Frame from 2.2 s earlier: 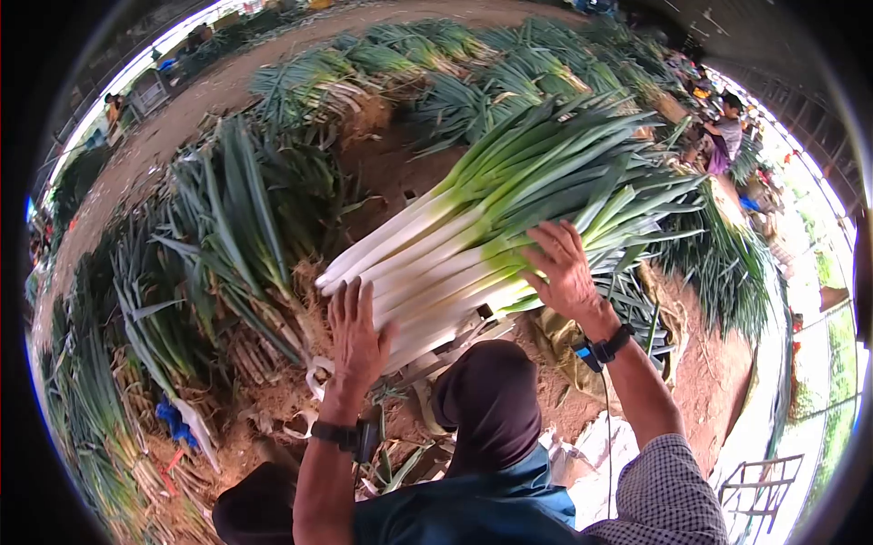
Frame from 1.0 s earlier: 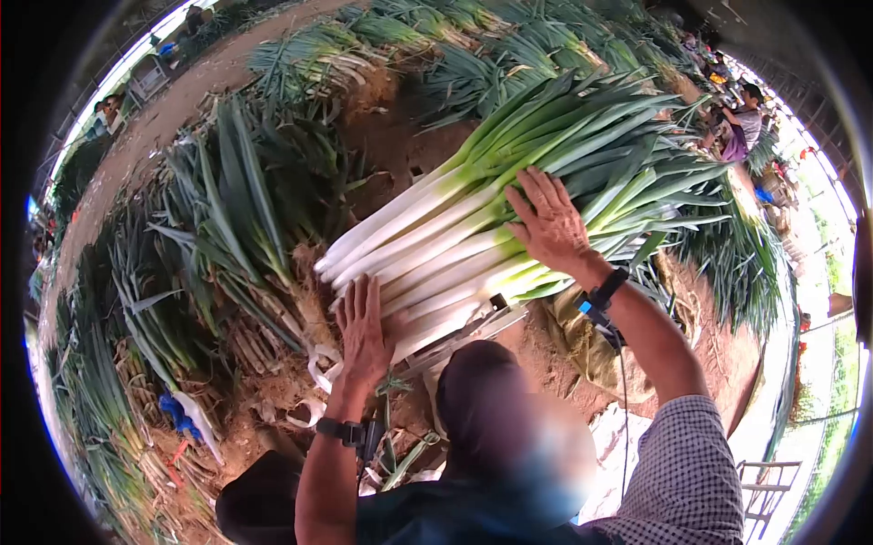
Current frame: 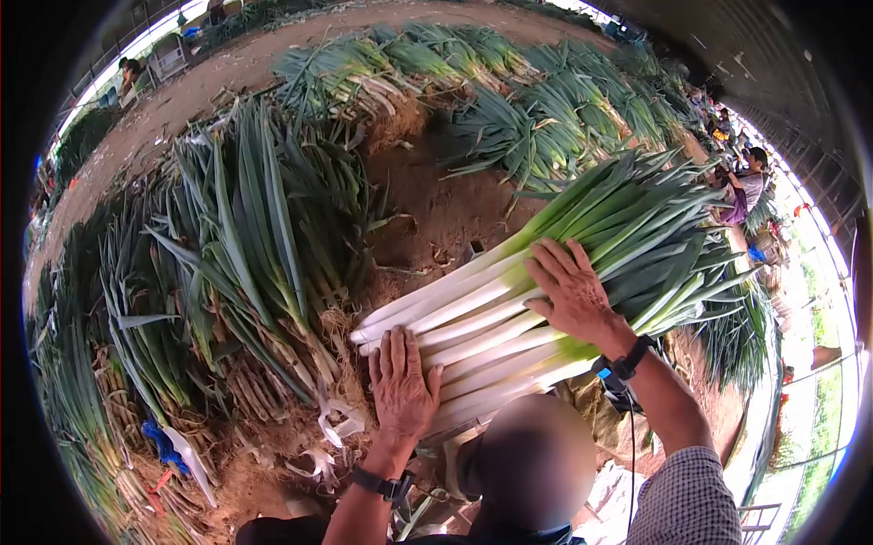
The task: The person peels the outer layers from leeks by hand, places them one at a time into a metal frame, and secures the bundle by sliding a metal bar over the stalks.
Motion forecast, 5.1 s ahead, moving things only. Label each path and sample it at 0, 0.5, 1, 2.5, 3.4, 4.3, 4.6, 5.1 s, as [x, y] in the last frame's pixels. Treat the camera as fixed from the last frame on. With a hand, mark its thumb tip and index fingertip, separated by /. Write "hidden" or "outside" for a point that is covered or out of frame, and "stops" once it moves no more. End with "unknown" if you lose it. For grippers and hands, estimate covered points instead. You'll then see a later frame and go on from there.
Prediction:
handful of leek peelings: [413, 513] [413, 513] [413, 513] [413, 513] [413, 513] [373, 523] [379, 519] [367, 488]
left hand: [438, 370]/[407, 332] [434, 367]/[407, 334] [316, 419]/[308, 406] [305, 441]/[264, 398] outside outside outside outside/[356, 544]
right hand: [532, 305]/[533, 262] [528, 306]/[530, 267] [528, 298]/[530, 262] [515, 517]/[515, 514] [343, 530]/[329, 513] [327, 491]/[318, 485] [354, 509]/[330, 487] [380, 496]/[376, 487]

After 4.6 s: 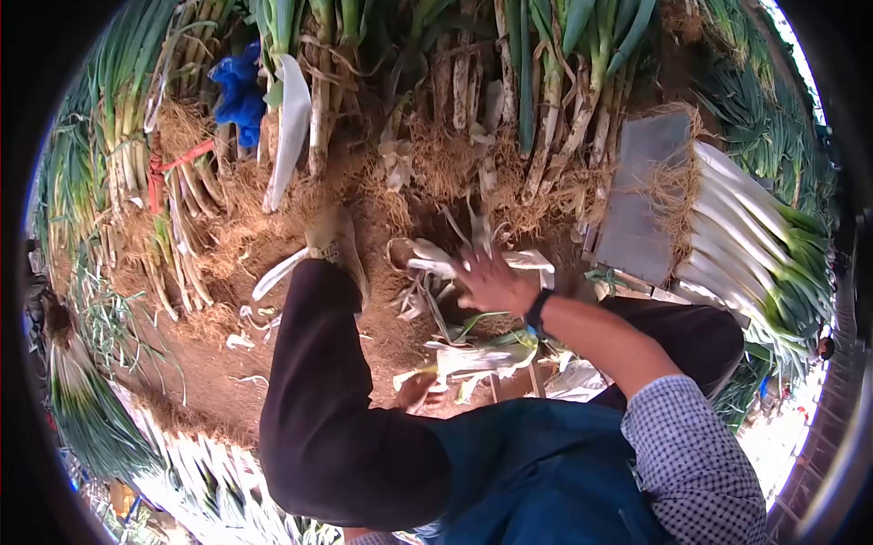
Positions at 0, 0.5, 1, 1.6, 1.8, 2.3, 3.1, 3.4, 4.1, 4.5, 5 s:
stack of peeled leeks: [777, 256] [777, 256] [777, 256] [777, 256] [777, 256] [777, 256] [777, 256] [777, 256] [776, 255] [760, 254] [758, 254]
handful of leek peelings: [471, 327] [473, 281] [471, 269] [497, 259] hidden hidden hidden hidden hidden hidden hidden
left hand: [432, 378]/[434, 377] [409, 352]/[409, 343] [339, 210]/[328, 204] [353, 377]/[342, 367] [364, 424]/[354, 415] [342, 335]/[335, 336] [205, 166]/[197, 173] [111, 59]/[103, 68] [749, 169]/[748, 157] [731, 176]/[725, 164] [727, 174]/[721, 165]
right hand: [464, 301]/[454, 259] [505, 302]/[502, 288] [504, 301]/[507, 287] [520, 264]/[523, 246] unknown

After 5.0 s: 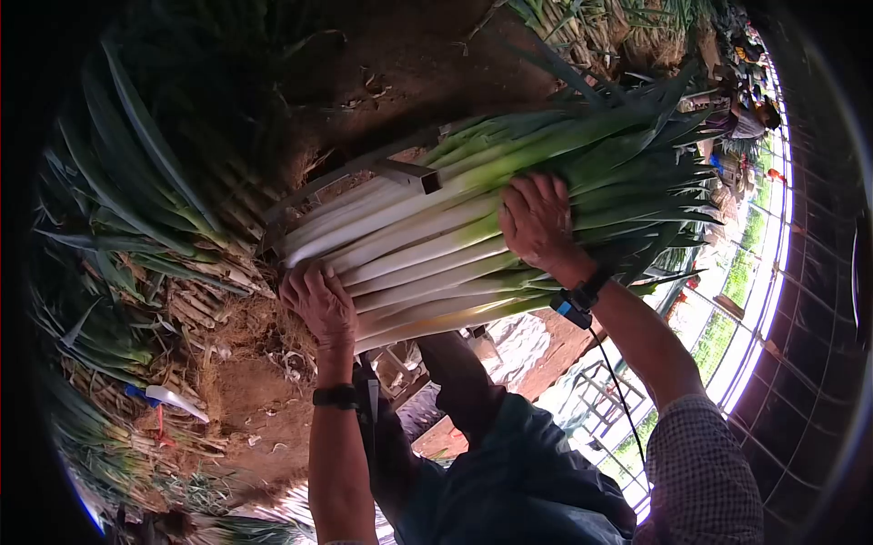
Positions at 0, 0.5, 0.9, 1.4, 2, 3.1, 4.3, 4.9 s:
stack of peeled leeks: [488, 225] [493, 240] [501, 217] [484, 225] [493, 218] [486, 215] [509, 211] [484, 216]
left hand: [329, 266]/[319, 260] [329, 275]/[310, 262] [408, 335]/[369, 281] [405, 335]/[368, 280] [402, 336]/[360, 280] [375, 257]/[340, 231] [368, 263]/[347, 247] [368, 261]/[346, 247]
right hand: [500, 207]/[506, 194] [562, 318]/[554, 311] [582, 275]/[573, 265] [590, 299]/[584, 292] [490, 222]/[499, 172] [498, 191]/[504, 169] [606, 130]/[617, 127] [613, 134]/[617, 119]

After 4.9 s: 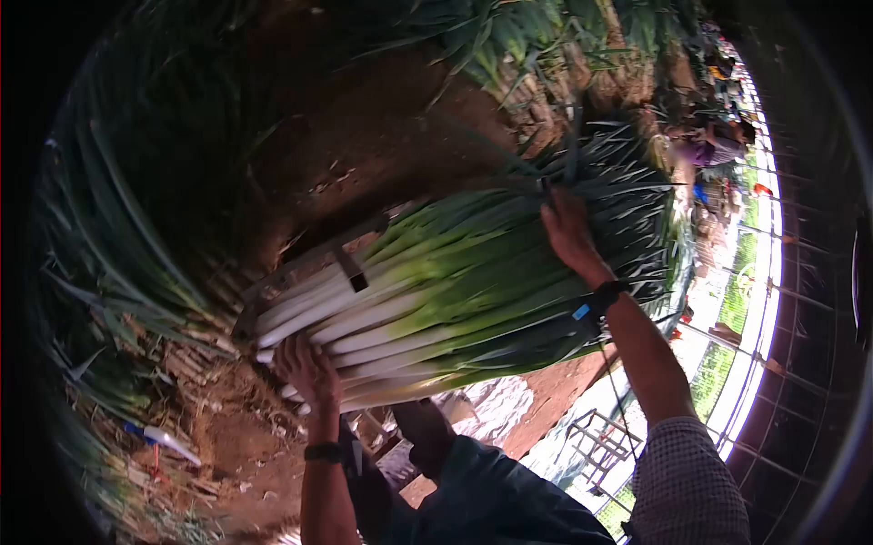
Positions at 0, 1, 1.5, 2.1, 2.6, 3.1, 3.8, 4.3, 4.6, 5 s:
stack of peeled leeks: [423, 300] [422, 311] [420, 308] [432, 302] [448, 296] stops
leek with long fanned leaves: hidden [203, 306] [203, 306] [203, 306] [203, 306] [203, 306] [201, 316] [172, 400] [120, 399] [141, 398]
unpeeled leek: hidden hidden hidden hidden [176, 317] [176, 317] [193, 326] [156, 418] [116, 404] [123, 363]
left hand: [318, 344]/[301, 332] [306, 358]/[280, 341] [301, 345]/[273, 328] [339, 365]/[319, 351] [302, 482]/[286, 466] [253, 537]/[246, 530] [261, 526]/[252, 517] [250, 472]/[228, 457] [196, 455]/[194, 446] [221, 466]/[221, 464]
right hand: [544, 207]/[550, 189] [429, 317]/[429, 315] [435, 330]/[427, 311] [434, 328]/[426, 310] [379, 336]/[381, 323] [218, 346]/[218, 335] [200, 339]/[198, 332] [161, 446]/[165, 420] [117, 422]/[122, 415] [138, 426]/[140, 412]

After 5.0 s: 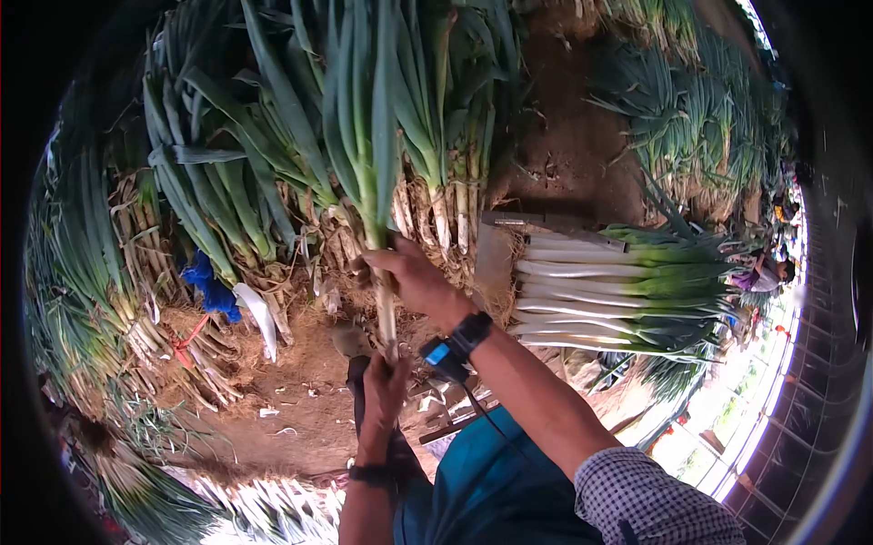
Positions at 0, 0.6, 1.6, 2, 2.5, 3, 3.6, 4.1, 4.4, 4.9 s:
leek with long fanned leaves: [375, 229] [328, 265] hidden [761, 447] [693, 487] hidden hidden outside outside outside
left hand: [407, 358]/[401, 357] [352, 472]/[337, 449] outside outside outside unknown
right hand: [364, 253]/[358, 242] [326, 286]/[346, 299] unknown

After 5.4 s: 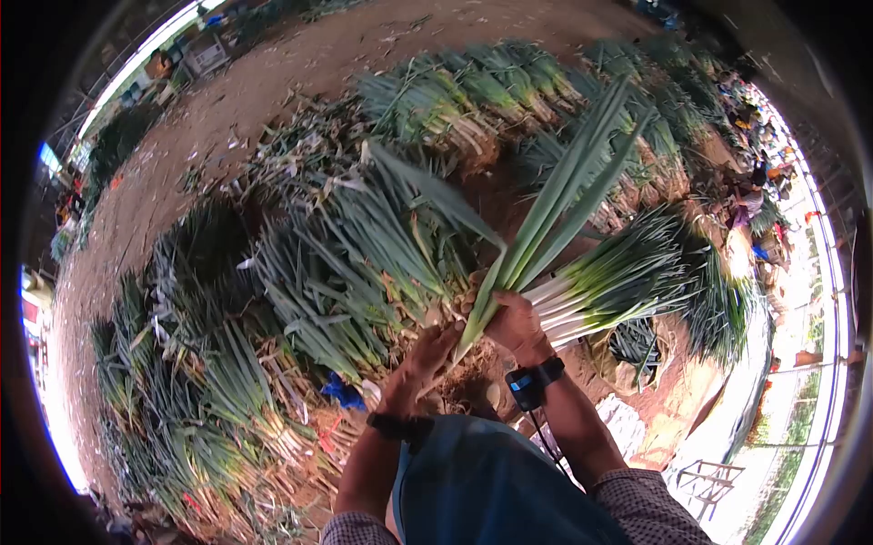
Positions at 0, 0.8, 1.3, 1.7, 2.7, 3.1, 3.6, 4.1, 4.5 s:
leek with long fanned leaves: [488, 302] [500, 300] [543, 295] [606, 310] [540, 276] [535, 289] [525, 292] [543, 312] [588, 315]
outer leek leaf: [491, 243] [468, 314] [456, 349] [375, 389] hidden hidden hidden hidden hidden
strip of leek skin: hidden hidden hidden hidden [485, 318] [484, 336] [470, 345] [425, 339] [233, 119]
left hand: [460, 324]/[467, 342] [434, 307]/[446, 314] [426, 334]/[431, 339] [297, 375]/[293, 375] [496, 333]/[491, 321] [494, 357]/[489, 340] [477, 350]/[474, 339] [427, 347]/[422, 347] [251, 123]/[243, 103]
right hand: [498, 295]/[476, 279] [481, 311]/[483, 287] [537, 274]/[537, 282] [615, 291]/[614, 296] [550, 260]/[536, 246] [540, 276]/[525, 262] [527, 273]/[518, 272] [555, 288]/[550, 289] [600, 304]/[594, 301]

